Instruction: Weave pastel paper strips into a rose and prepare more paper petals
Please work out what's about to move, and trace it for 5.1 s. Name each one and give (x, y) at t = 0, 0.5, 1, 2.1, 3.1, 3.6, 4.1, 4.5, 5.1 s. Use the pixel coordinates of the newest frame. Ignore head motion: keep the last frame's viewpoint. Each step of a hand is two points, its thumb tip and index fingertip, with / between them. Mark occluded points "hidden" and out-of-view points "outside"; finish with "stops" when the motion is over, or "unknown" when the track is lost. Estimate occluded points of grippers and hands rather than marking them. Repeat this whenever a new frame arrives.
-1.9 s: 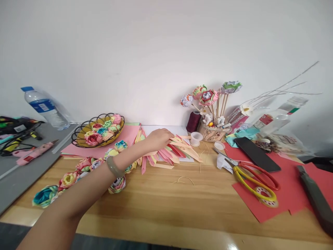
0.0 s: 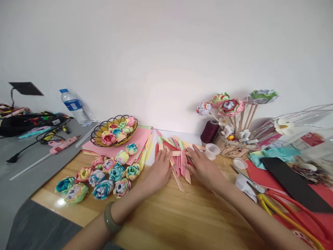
pile of pastel paper strips: (178, 160) (180, 159) (192, 161) stops
white and orange paper rose on a stick: (204, 108) (204, 108) (204, 108) (236, 99) (241, 103) (229, 107) stops
red and white paper rose on a stick: (231, 107) (231, 107) (233, 108) (296, 119) (275, 139) (283, 136) (285, 134) stops
green and pink paper rose on a stick: (221, 99) (221, 99) (221, 99) (266, 105) (270, 111) stops
left hand: (171, 167)/(172, 152) (168, 165)/(168, 151) (203, 132)/(199, 122) (241, 110)/(240, 100) (246, 118)/(250, 112) (222, 127)/(229, 118) (226, 123)/(225, 127) (230, 124)/(226, 119) (225, 122)/(224, 123)
right hand: (185, 164)/(187, 150) (190, 168)/(191, 152) (232, 117)/(241, 112) (271, 129)/(259, 125) (263, 147)/(258, 137) (269, 148)/(261, 147) (259, 160)/(252, 156) (241, 155)/(235, 150) (232, 143)/(225, 136)

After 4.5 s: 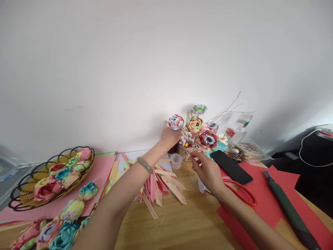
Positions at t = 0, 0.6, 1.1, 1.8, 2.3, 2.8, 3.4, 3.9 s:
white and orange paper rose on a stick: (175, 122) (176, 122) (176, 122) (164, 129) (174, 108) (169, 103) (153, 127) (153, 127)
small white flower on a wire stem: hidden hidden hidden (174, 111) (141, 71) (135, 94) (151, 113) (170, 135)
left hand: (182, 133)/(179, 129) (178, 132)/(178, 133) (180, 122)/(180, 120) (174, 114)/(175, 114) (140, 77)/(140, 79) (133, 103)/(133, 103) (146, 121)/(148, 122) (163, 144)/(169, 144)
right hand: (193, 159)/(189, 155) (185, 150)/(180, 145) (170, 157)/(166, 147) (172, 145)/(168, 136) (171, 129)/(182, 113) (170, 127)/(179, 114) (168, 144)/(167, 131) (184, 178)/(181, 179)

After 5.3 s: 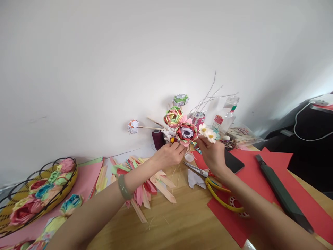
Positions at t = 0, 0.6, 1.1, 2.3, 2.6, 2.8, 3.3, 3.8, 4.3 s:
white and orange paper rose on a stick: (133, 126) (133, 126) (133, 126) (133, 126) (133, 126) (133, 126) (140, 100) (149, 85) (162, 96)
red and white paper rose on a stick: (187, 133) (187, 133) (187, 133) (192, 122) stops
small white flower on a wire stem: (211, 136) (197, 145) (188, 142) (187, 138) stops
left hand: (180, 152)/(187, 146) (178, 149)/(183, 145) (177, 150)/(183, 145) (170, 146)/(173, 148) (163, 142)/(163, 145) (149, 133)/(149, 134) (148, 104)/(149, 105) (157, 89)/(161, 95) (170, 101)/(169, 111)
right hand: (196, 137)/(193, 143) (196, 145)/(191, 145) (192, 142)/(189, 143) (188, 141)/(189, 138) unknown

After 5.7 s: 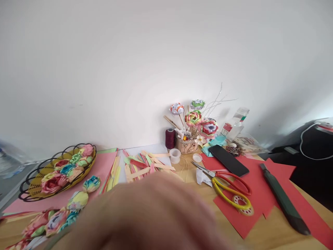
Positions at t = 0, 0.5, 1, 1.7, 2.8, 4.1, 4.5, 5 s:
pile of pastel paper strips: (148, 166) (148, 166) (144, 179) (147, 176) (145, 177) (155, 172) stops

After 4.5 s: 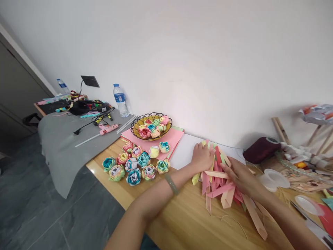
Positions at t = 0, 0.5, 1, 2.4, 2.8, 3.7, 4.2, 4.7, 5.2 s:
red and yellow paper rose: (123, 158) (123, 158) (123, 158) (125, 157) (122, 145) (125, 123) (127, 148) stops
pink paper rose: (129, 147) (129, 147) (129, 144) (113, 143) stops
left hand: (214, 148)/(210, 147) (164, 150)/(169, 146) (132, 147)/(128, 138) (124, 161)/(128, 148) (122, 149)/(122, 132) (128, 127)/(126, 119) (124, 150)/(134, 144) (106, 181)/(90, 161) (124, 173)/(109, 152)
right hand: (221, 164)/(222, 162) (226, 164)/(227, 154) (231, 165)/(231, 157) (247, 172)/(244, 160) (249, 171)/(246, 159) unknown

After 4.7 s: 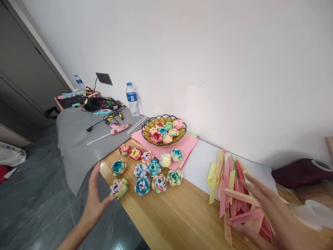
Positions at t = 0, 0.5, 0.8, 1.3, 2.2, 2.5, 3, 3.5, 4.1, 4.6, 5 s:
pile of pastel paper strips: (237, 192) (237, 192) (237, 192) (237, 192) (237, 192) (237, 192) (237, 192) (237, 196) (225, 189) (228, 188) (232, 196)
pink paper rose: (124, 149) (124, 149) (127, 142) stops
cluster of pastel paper roses: (147, 172) (146, 171) (143, 164) (140, 167) stops
left hand: (114, 190)/(99, 166) (132, 178)/(118, 155) (132, 166)/(123, 146) (132, 205)/(129, 183) (191, 214)/(206, 205) outside outside (306, 248)/(314, 239) (272, 230)/(275, 226) (275, 230)/(278, 230) (227, 181)/(230, 180)
right hand: (238, 217)/(244, 183) (168, 192)/(169, 154) (156, 180)/(163, 156) (172, 209)/(177, 178) outside outside outside outside outside outside outside

